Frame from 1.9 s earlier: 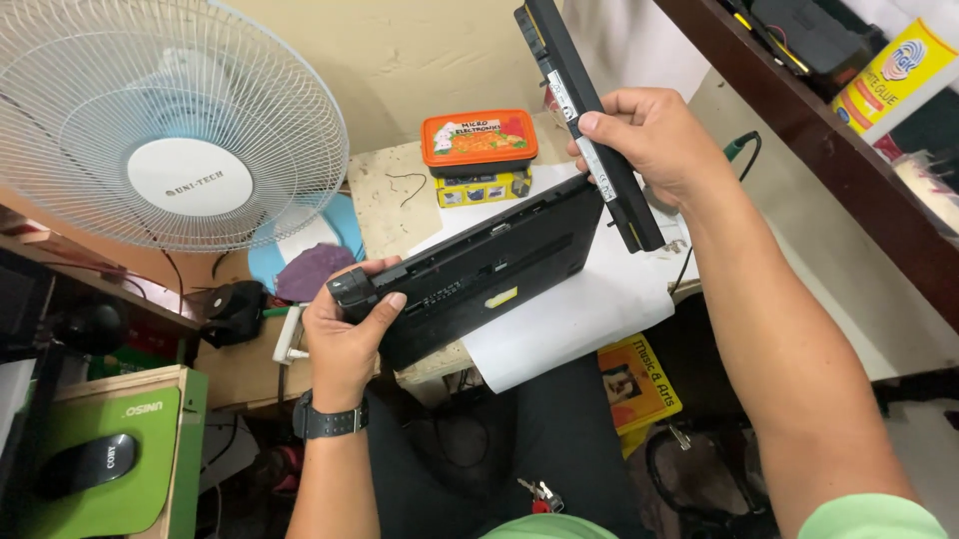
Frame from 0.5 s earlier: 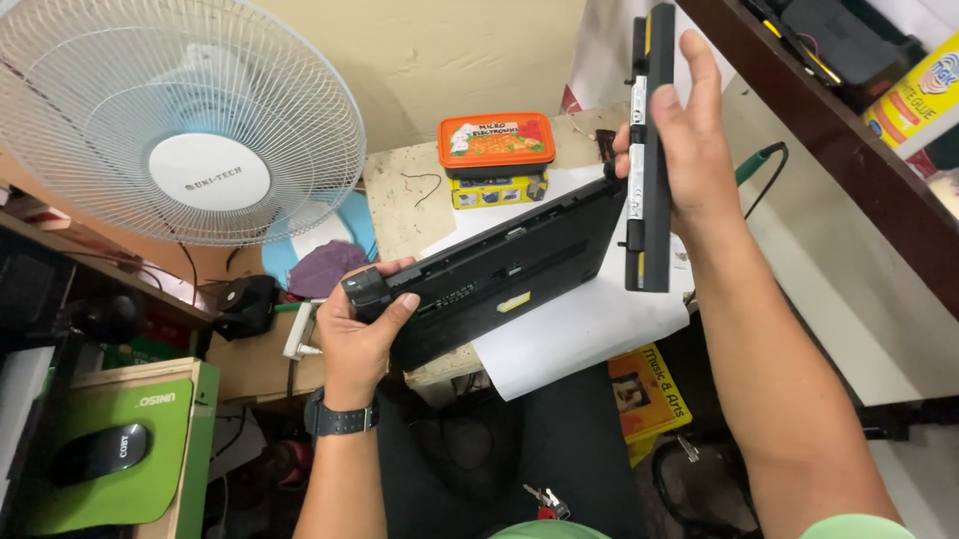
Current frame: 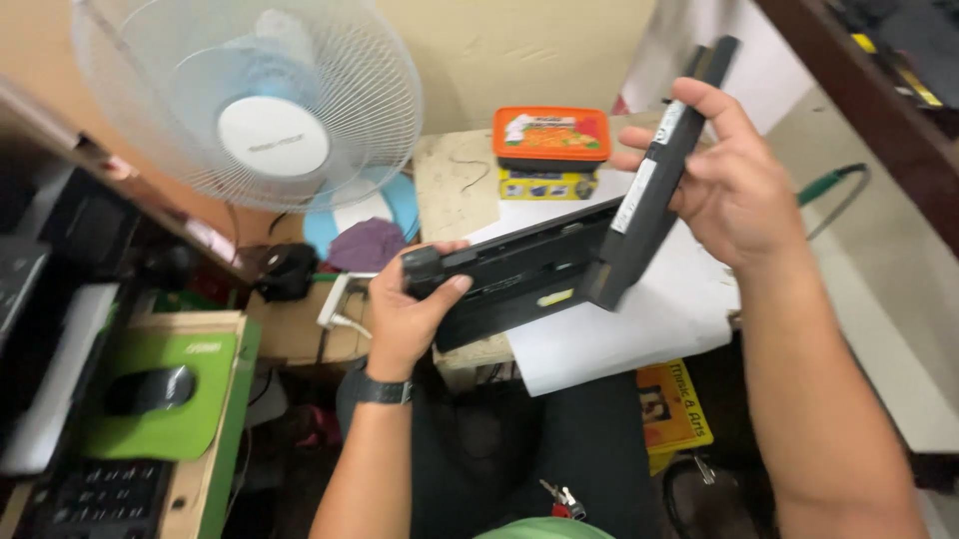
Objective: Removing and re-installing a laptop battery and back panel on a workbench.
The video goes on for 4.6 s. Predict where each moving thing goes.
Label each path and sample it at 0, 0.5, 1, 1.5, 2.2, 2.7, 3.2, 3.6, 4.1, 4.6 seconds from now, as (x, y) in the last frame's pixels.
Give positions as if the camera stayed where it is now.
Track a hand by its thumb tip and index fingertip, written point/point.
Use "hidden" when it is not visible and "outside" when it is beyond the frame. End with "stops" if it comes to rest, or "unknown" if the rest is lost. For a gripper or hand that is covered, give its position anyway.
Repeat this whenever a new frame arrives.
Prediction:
black laptop: (517, 280) (529, 279) (529, 281) (530, 277) (525, 280) (531, 274) stops
long black laptop battery: (659, 174) (661, 223) (552, 215) (550, 219) (548, 225) (542, 213) stops
left hand: (466, 276)/(450, 252) (462, 279)/(453, 253) (464, 275)/(450, 251) (463, 272)/(447, 252) (461, 276)/(450, 244) (458, 255)/(438, 267) (444, 254)/(442, 251) (383, 256)/(440, 246) (394, 254)/(443, 240) (463, 256)/(451, 230)
right hand: (691, 164)/(675, 94) (615, 193)/(633, 140) (605, 245)/(578, 204) (596, 233)/(564, 202) (587, 240)/(558, 207) (589, 226)/(568, 192) stops

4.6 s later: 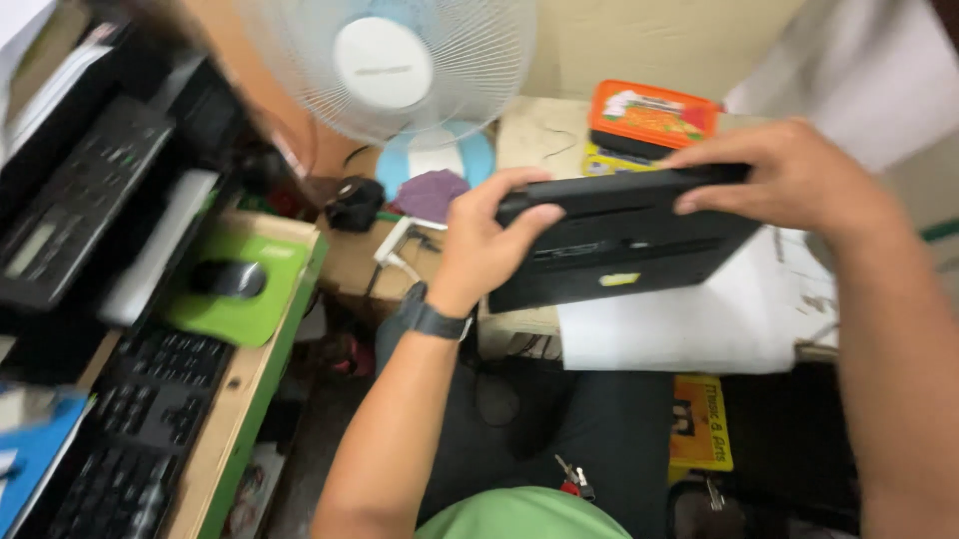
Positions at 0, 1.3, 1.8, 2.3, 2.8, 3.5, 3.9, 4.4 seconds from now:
black laptop: (622, 244) (650, 245) (646, 243) (638, 241) (638, 237) (643, 239) stops
long black laptop battery: (637, 187) (661, 188) (655, 189) (655, 191) (651, 180) (657, 182) (653, 184) (661, 188)
left hand: (552, 209)/(546, 181) (538, 206)/(529, 174) (546, 213)/(534, 174) (545, 204)/(536, 173) (541, 199)/(530, 167) (543, 197)/(529, 166) (544, 197)/(527, 165) (531, 192)/(530, 174)
right hand: (687, 210)/(669, 167) (797, 190)/(790, 168) (795, 192)/(802, 151) (781, 196)/(780, 164) (804, 173)/(792, 153) (813, 174)/(795, 160) (809, 182)/(792, 167) (801, 188)/(790, 167)

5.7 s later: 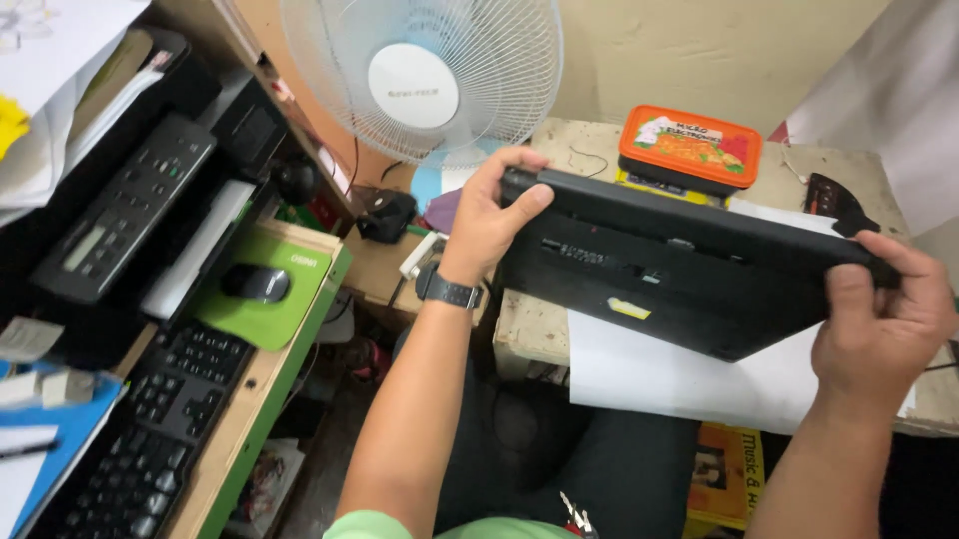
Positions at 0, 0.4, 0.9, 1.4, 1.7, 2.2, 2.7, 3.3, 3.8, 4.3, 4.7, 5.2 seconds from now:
black laptop: (659, 273) (649, 275) (619, 271) (628, 278) (627, 279) (626, 276) (624, 275) (627, 276) (627, 278) (625, 277) (625, 276) (616, 277)
long black laptop battery: (682, 219) (661, 221) (612, 224) (632, 230) (631, 233) (632, 231) (635, 228) (637, 230) (649, 232) (648, 236) (653, 233) (645, 228)
left hand: (545, 187)/(542, 162) (517, 170)/(511, 149) (481, 153)/(481, 138) (500, 158)/(496, 143) (499, 158)/(495, 143) (501, 157)/(495, 143) (501, 157)/(495, 144) (510, 161)/(506, 140) (522, 166)/(521, 151) (521, 188)/(526, 141) (524, 179)/(525, 152) (516, 175)/(515, 143)
right hand: (837, 264)/(865, 239) (787, 290)/(908, 254) (730, 304)/(826, 268) (744, 311)/(831, 284) (745, 310)/(832, 282) (750, 308)/(809, 286) (760, 303)/(811, 283) (772, 306)/(807, 285) (792, 313)/(815, 294) (796, 317)/(823, 301) (787, 313)/(824, 303) (792, 299)/(828, 282)

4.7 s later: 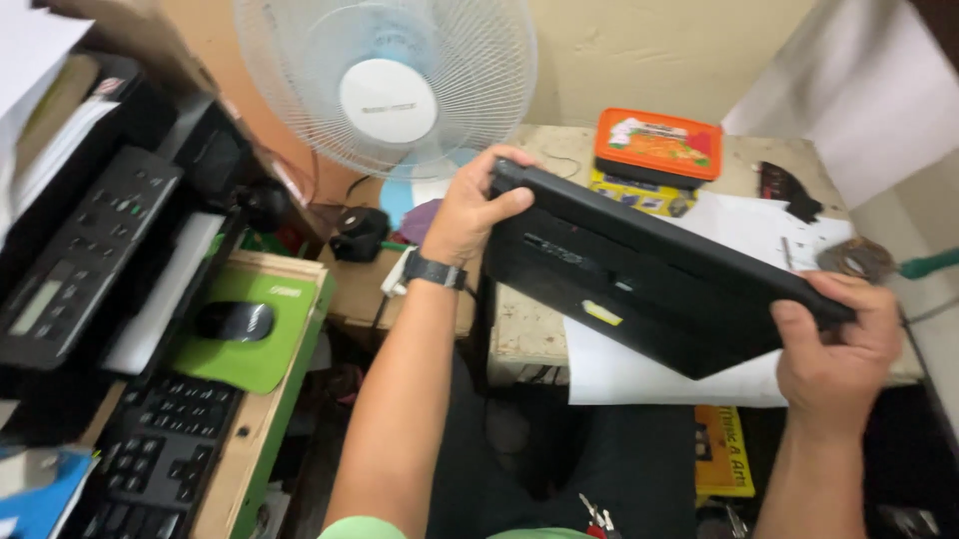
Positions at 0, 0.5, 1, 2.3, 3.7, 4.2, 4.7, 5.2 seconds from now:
black laptop: (637, 279) (628, 281) (623, 289) (652, 271) (663, 301) (660, 317) (675, 319) (666, 285)
long black laptop battery: (659, 235) (650, 231) (656, 196) (568, 229) (572, 268) (619, 247) (702, 234) (799, 152)
left hand: (531, 193)/(527, 166) (518, 189)/(510, 156) (528, 191)/(520, 160) (549, 234)/(541, 236) (562, 281)/(548, 279) (551, 363)/(521, 312) (551, 359)/(521, 319) (521, 271)/(528, 252)
right hand: (787, 298)/(819, 286) (794, 286)/(824, 267) (827, 209)/(848, 192) (826, 288)/(829, 262) (570, 297)/(536, 259) (609, 270)/(582, 245) (685, 258)/(685, 205) (744, 162)/(776, 115)

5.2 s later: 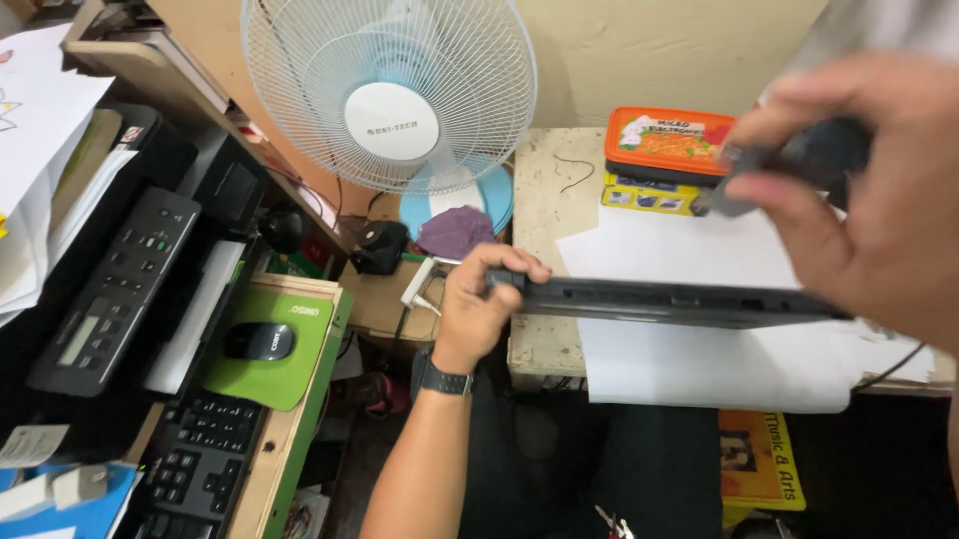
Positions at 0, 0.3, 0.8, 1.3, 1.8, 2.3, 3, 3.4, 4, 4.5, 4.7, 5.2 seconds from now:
black laptop: (667, 302) (633, 281) (628, 282) (631, 279) (651, 276) (642, 275) (654, 265) (654, 274) (655, 270) (658, 271) (662, 271) (651, 278)
long black laptop battery: (794, 162) (580, 172) (641, 265) (671, 262) (603, 223) (649, 235) (682, 202) (669, 200) (669, 201) (671, 195) (676, 201) (673, 209)
left hand: (512, 293)/(522, 270) (459, 229)/(515, 212) (540, 234)/(525, 194) (547, 204)/(539, 162) (552, 201)/(546, 165) (543, 206)/(543, 184) (544, 193)/(532, 165) (546, 200)/(532, 169) (543, 198)/(530, 167) (527, 188)/(534, 165) (528, 189)/(537, 170) (525, 202)/(536, 183)
right hand: (733, 175)/(767, 121) (613, 212)/(594, 192) (539, 234)/(518, 215) (554, 230)/(539, 181) (550, 223)/(549, 188) (742, 285)/(757, 231) (833, 231)/(835, 186) (847, 204)/(833, 170) (845, 212)/(832, 181) (833, 208)/(817, 181) (844, 203)/(822, 178) (844, 204)/(823, 183)

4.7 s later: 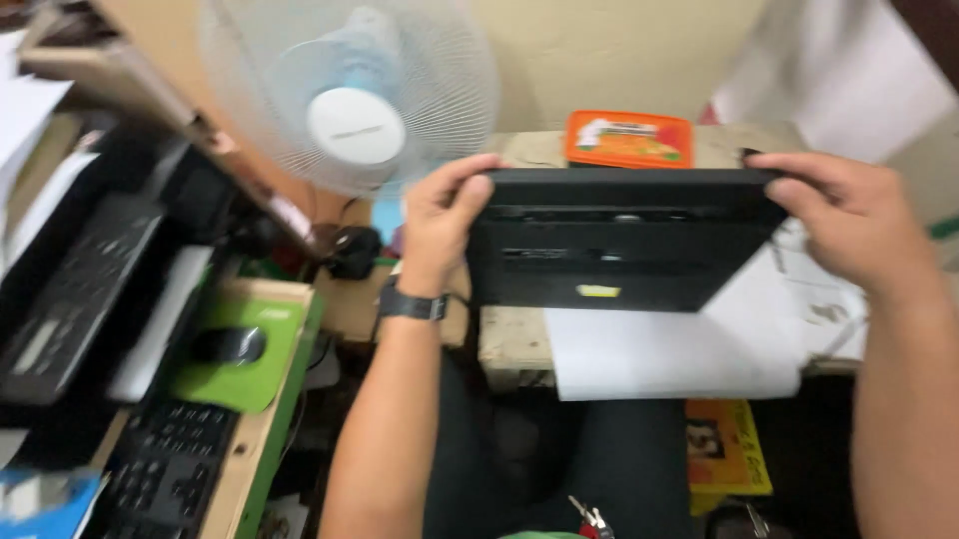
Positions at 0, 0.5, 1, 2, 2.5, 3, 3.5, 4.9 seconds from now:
black laptop: (614, 252) (603, 258) (606, 257) (608, 253) (604, 242) (618, 244) (540, 304) (632, 303)
long black laptop battery: (626, 187) (624, 195) (626, 206) (617, 204) (614, 190) (602, 285) (473, 358) (618, 238)
left hand: (486, 178)/(495, 160) (483, 189)/(494, 172) (488, 195)/(496, 186) (493, 182)/(487, 176) (500, 245)/(481, 217) (438, 249)/(392, 190) (465, 320)/(490, 289) (525, 304)/(506, 283)
right hand: (778, 187)/(758, 164) (778, 188)/(760, 169) (769, 198)/(752, 181) (731, 238)/(746, 186) (677, 272)/(710, 227) (769, 227)/(742, 199) (635, 370)/(628, 360) (681, 338)/(676, 329)

